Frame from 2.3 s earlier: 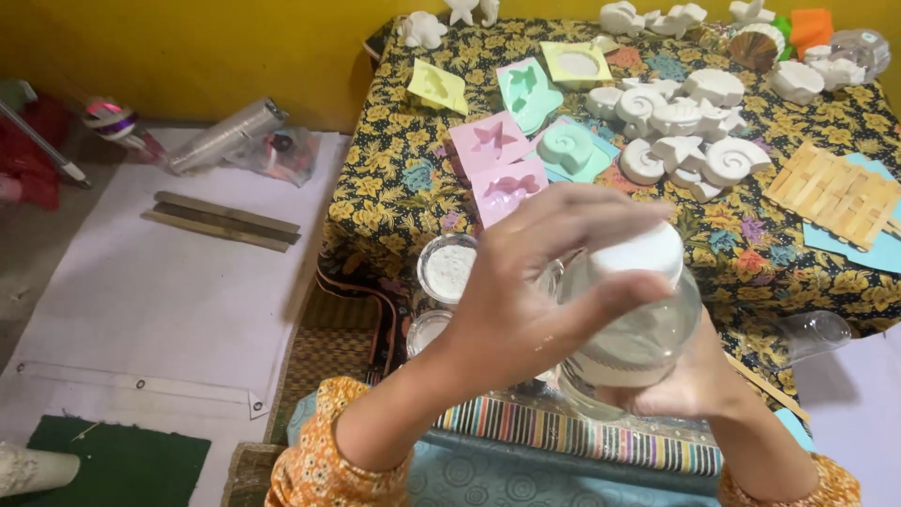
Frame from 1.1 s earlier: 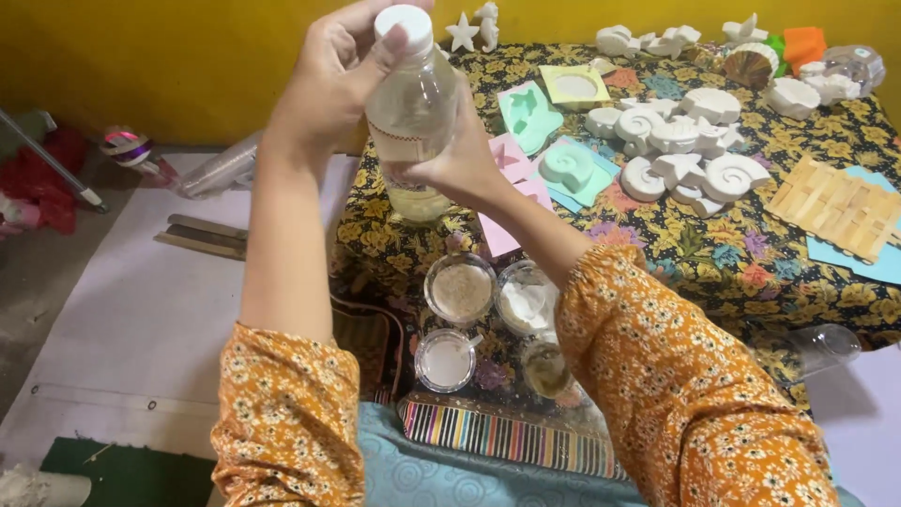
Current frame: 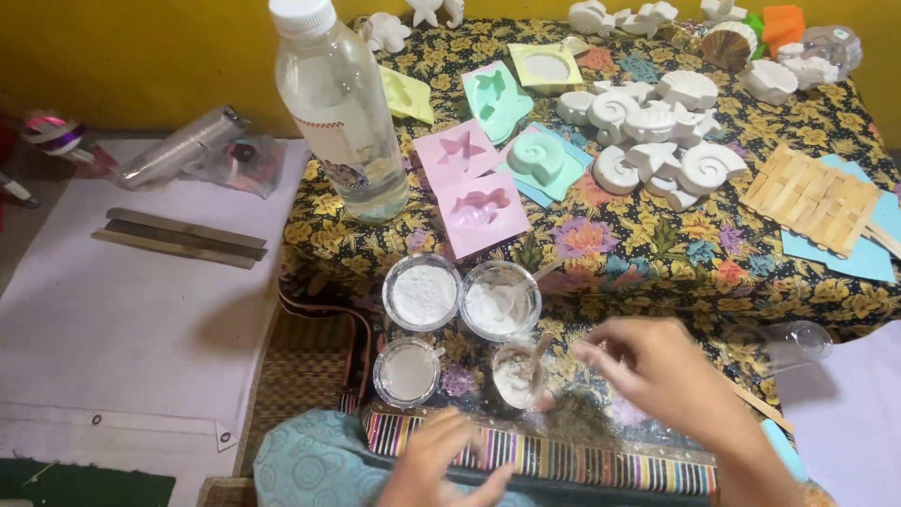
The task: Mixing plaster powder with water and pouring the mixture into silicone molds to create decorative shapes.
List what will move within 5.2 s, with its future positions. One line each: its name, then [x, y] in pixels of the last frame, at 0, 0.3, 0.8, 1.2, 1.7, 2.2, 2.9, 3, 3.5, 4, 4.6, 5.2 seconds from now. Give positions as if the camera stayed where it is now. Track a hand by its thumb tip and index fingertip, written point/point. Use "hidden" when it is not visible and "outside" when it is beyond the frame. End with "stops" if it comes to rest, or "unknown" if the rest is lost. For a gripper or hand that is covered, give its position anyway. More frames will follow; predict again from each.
small mixing cup: [521, 376] [520, 373] [541, 394] [544, 394] [543, 395] [544, 393] [547, 395] [546, 395] [547, 396] [549, 389] stops
wooden stirring stick: [538, 366] [535, 371] [553, 401] [550, 390] [547, 393] [546, 395] [560, 412] [562, 399] [558, 390] [558, 384] [548, 392] [563, 413]
left hand: [505, 468]/[482, 468] [549, 408]/[497, 345] [560, 429]/[531, 368] [574, 423]/[541, 373] [573, 430]/[548, 371] [575, 431]/[537, 371] [573, 434]/[531, 368] [574, 428]/[535, 369] [568, 431]/[530, 371] [573, 432]/[530, 365] [574, 428]/[530, 366] [565, 423]/[522, 365]
right hand: [582, 354]/[583, 351] [541, 385]/[540, 381] [575, 418]/[554, 422] [578, 403]/[551, 393] [566, 397]/[546, 396] [562, 395]/[544, 394] [584, 412]/[565, 416] [596, 392]/[566, 394] [590, 387]/[563, 388] [580, 383]/[559, 378] [569, 395]/[544, 394] [598, 415]/[567, 419]

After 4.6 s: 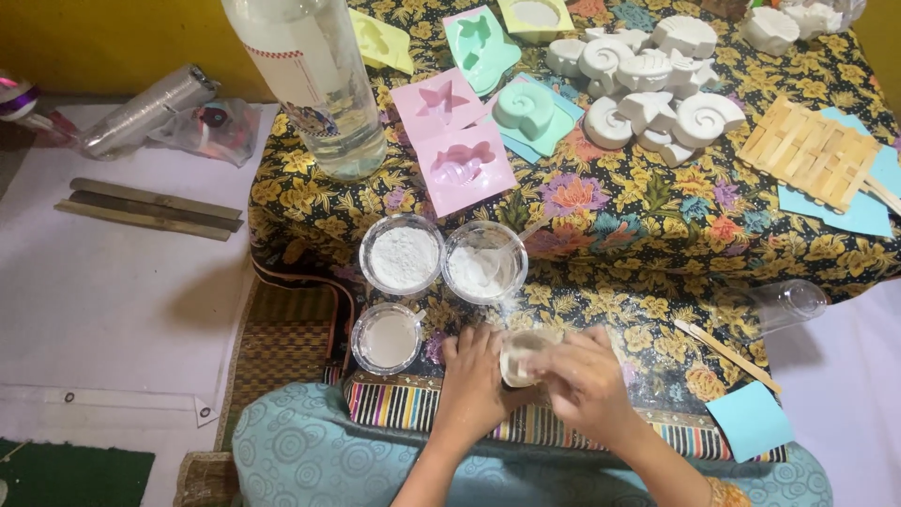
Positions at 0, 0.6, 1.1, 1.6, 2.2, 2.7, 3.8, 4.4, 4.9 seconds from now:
wooden stirring stick: [528, 365] [543, 386] [554, 371] [539, 358] [549, 374] [552, 359] stops
clear plastic spoon: [521, 238] [521, 238] [521, 238] [521, 238] [521, 238] [521, 238] [527, 262] [566, 270] [529, 245]
left hand: [555, 400]/[511, 340] [546, 396]/[503, 339] [552, 400]/[511, 343] [551, 403]/[510, 340] [550, 399]/[509, 340] [550, 387]/[504, 335] [546, 390]/[497, 320] [541, 391]/[504, 339] [542, 385]/[508, 328]
right hand: [549, 367]/[524, 367] [578, 387]/[547, 391] [584, 367]/[559, 372] [563, 357]/[538, 358] [578, 375]/[551, 377] [572, 358]/[556, 357] [541, 250]/[527, 258] [621, 248]/[604, 259] [620, 364]/[585, 357]

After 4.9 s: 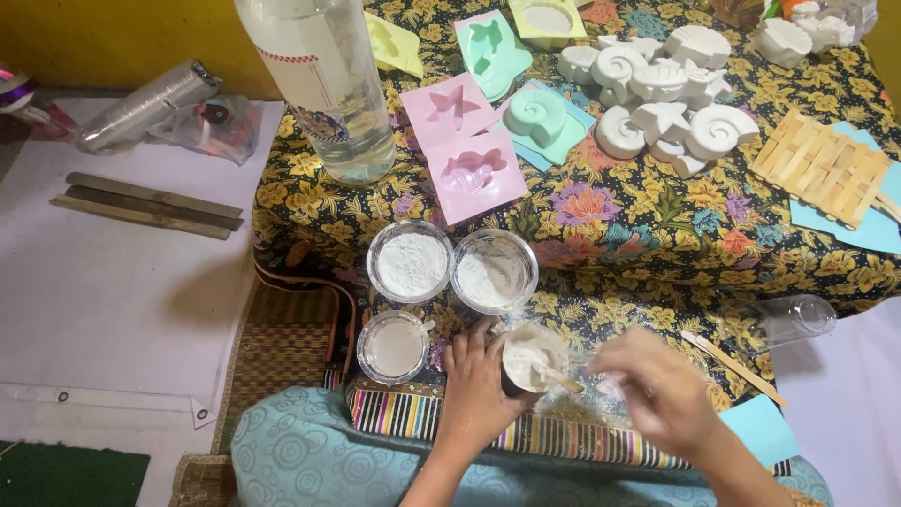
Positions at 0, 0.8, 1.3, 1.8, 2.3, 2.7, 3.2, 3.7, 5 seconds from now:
wooden stirring stick: [559, 379] [550, 380] [548, 385] [545, 364] [540, 363] [544, 358] [539, 361] [545, 368] [540, 382]
right hand: [626, 378]/[591, 371] [569, 395]/[555, 381] [581, 382]/[561, 381] [559, 364]/[548, 355] [563, 367]/[545, 363] [563, 360]/[547, 356] [560, 360]/[542, 360] [569, 367]/[553, 369] [561, 388]/[545, 374]

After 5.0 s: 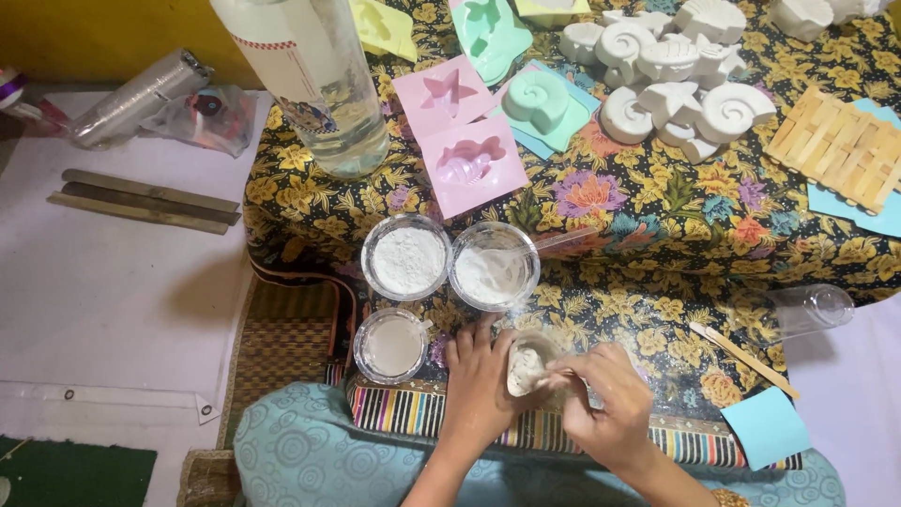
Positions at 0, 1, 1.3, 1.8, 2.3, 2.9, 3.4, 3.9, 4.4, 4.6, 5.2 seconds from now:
wooden stirring stick: [546, 375] [541, 387] [541, 359] [541, 382] [561, 387] [534, 365] [544, 357] [545, 357] [540, 361] [561, 370] [532, 372]
left hand: [560, 395]/[518, 338] [537, 386]/[513, 336] [548, 388]/[518, 334] [538, 401]/[520, 333] [539, 404]/[521, 328] [546, 388]/[519, 337] [543, 392]/[517, 335] [545, 391]/[516, 337] [543, 391]/[518, 331] [553, 405]/[516, 336] [553, 397]/[520, 334]
right hand: [567, 381]/[551, 368] [569, 392]/[541, 399] [569, 356]/[546, 357] [556, 390]/[545, 387] [590, 401]/[569, 382] [558, 376]/[532, 366] [569, 362]/[542, 359] [572, 363]/[548, 359] [557, 364]/[544, 365] [587, 378]/[571, 376] [553, 374]/[529, 378]

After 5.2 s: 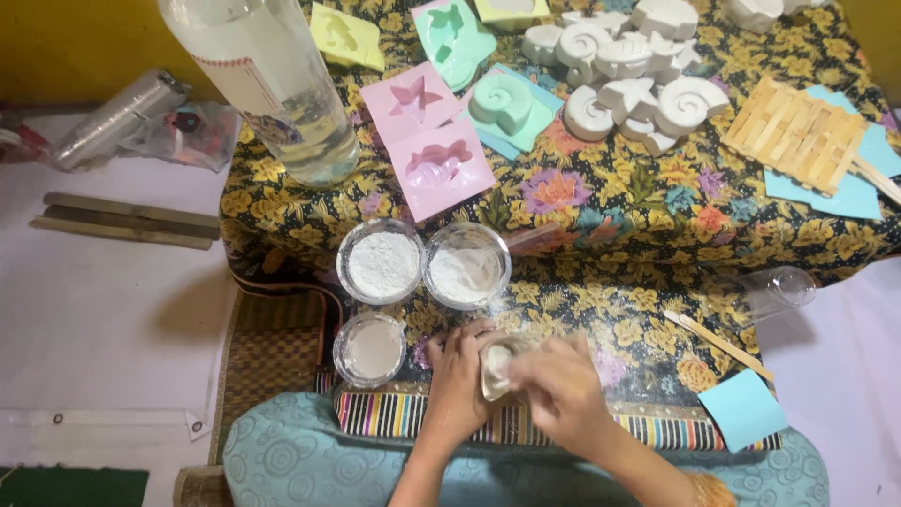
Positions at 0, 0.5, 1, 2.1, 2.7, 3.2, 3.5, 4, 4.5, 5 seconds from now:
small mixing cup: [507, 368] [511, 370] [514, 375] [513, 373] [514, 373] [504, 373] [491, 382] [496, 376] [501, 370] [501, 370]
wooden stirring stick: [508, 372] [526, 381] [533, 372] [533, 365] [557, 371] [512, 363] hidden hidden hidden [464, 348]
clear plastic spoon: [400, 328] [400, 328] [400, 328] [400, 328] [400, 328] [400, 328] [400, 328] [381, 339] [416, 311] [563, 348]
left hand: [534, 396]/[499, 336] [531, 398]/[495, 335] [515, 399]/[493, 336] [519, 400]/[490, 338] [529, 402]/[494, 336] [521, 409]/[480, 348] [505, 390]/[506, 363] [494, 396]/[492, 381] [494, 405]/[491, 390] [470, 358]/[467, 345]
right hand: [530, 373]/[505, 378] [562, 385]/[531, 387] [552, 382]/[546, 381] [564, 361]/[530, 366] [609, 384]/[595, 371] [525, 372]/[524, 361] [462, 367]/[447, 304] [366, 363]/[367, 354] [435, 287]/[424, 304] [657, 334]/[626, 341]

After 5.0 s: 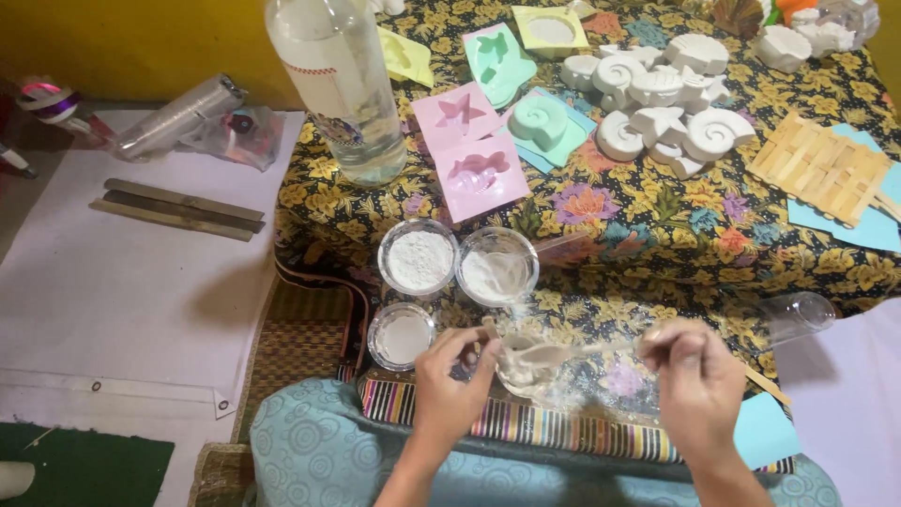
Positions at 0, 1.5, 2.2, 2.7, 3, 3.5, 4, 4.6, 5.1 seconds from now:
wooden stirring stick: [496, 338] [514, 354] [505, 339] [514, 343] [510, 340] [504, 337] [499, 340] [392, 335] hidden
clear plastic spoon: [588, 349] [570, 379] [578, 399] [578, 379] [562, 401] [559, 409] [573, 402] [555, 398] [549, 384]
left hand: [501, 348]/[498, 336] [506, 365]/[512, 352] [501, 341]/[495, 347] [508, 350]/[508, 346] [502, 346]/[500, 346] [499, 340]/[493, 346] [497, 342]/[493, 346] [380, 344]/[371, 331] [485, 422]/[452, 405]
right hand: [683, 335]/[652, 342] [623, 381]/[609, 390] [634, 432]/[621, 423] [638, 419]/[619, 403] [580, 436]/[583, 430] [591, 478]/[589, 455] [634, 464]/[617, 444] [581, 442]/[575, 430] [558, 401]/[555, 392]

